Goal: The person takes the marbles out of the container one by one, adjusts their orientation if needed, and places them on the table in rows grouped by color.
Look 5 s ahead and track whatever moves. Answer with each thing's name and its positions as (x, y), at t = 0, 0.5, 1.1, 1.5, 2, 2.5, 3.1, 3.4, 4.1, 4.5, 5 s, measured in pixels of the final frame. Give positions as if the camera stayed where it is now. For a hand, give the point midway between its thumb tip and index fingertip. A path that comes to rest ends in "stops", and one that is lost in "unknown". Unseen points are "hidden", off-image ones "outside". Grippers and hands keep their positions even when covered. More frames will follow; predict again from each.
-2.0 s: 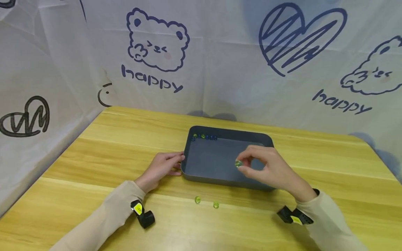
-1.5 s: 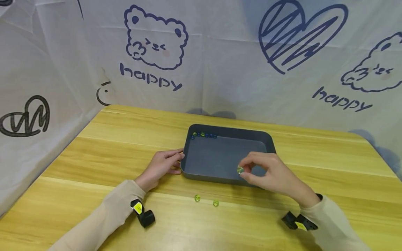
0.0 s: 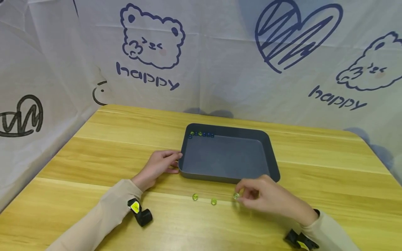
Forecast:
green glass marble: (236, 197) (237, 202) (237, 204) (238, 204) (238, 204) (238, 204) (239, 203) (238, 203) (239, 201) (239, 202) (236, 205)
right hand: (233, 194) (233, 200) (233, 202) (234, 202) (235, 202) (235, 202) (236, 203) (236, 201) (237, 201) (235, 200) (233, 203)

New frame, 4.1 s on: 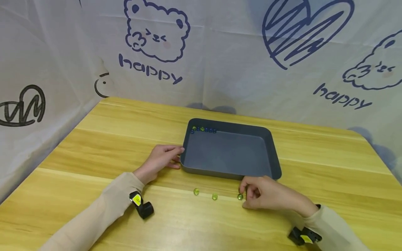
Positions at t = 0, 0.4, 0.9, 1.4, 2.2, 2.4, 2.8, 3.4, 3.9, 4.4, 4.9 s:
right hand: (238, 197) (236, 196) (234, 199) (234, 199) (234, 199) (236, 198) (239, 195) (239, 137) (220, 117) (205, 124) (201, 130)

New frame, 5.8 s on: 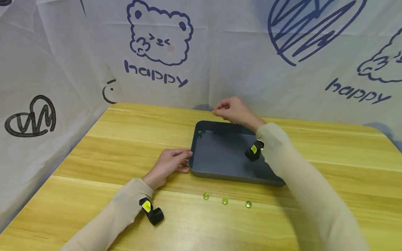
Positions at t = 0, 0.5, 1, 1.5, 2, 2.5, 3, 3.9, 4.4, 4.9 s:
green glass marble: (214, 112) (225, 120) (244, 146) (253, 172) (258, 184) (264, 203) (268, 206) (272, 207) stops
right hand: (211, 114) (224, 122) (241, 146) (250, 171) (254, 182) (260, 198) (264, 202) (267, 203) stops

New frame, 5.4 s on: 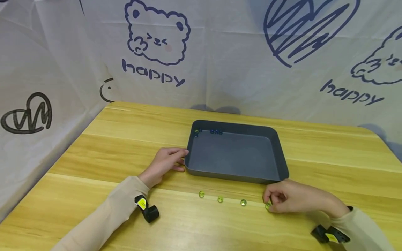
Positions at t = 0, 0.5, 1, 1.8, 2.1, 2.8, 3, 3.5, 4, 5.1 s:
right hand: (263, 203) (263, 203) (262, 202) (262, 202) (262, 201) (265, 200) (265, 201) (265, 201) (265, 201) (260, 152)

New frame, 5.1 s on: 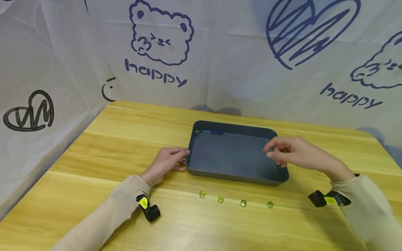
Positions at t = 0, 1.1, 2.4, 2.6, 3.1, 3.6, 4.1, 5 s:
green glass marble: (197, 132) (197, 132) (200, 124) (205, 118) (223, 118) (241, 137) (263, 160) (275, 182)
right hand: (262, 153) (207, 122) (199, 125) (204, 119) (220, 120) (237, 138) (257, 159) (270, 180)

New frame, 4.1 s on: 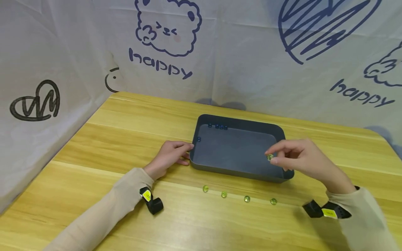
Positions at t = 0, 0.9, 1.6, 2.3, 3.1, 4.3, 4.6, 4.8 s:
green glass marble: (270, 158) (281, 181) (289, 195) (297, 201) stops
right hand: (264, 156) (276, 178) (284, 192) (291, 198) stops

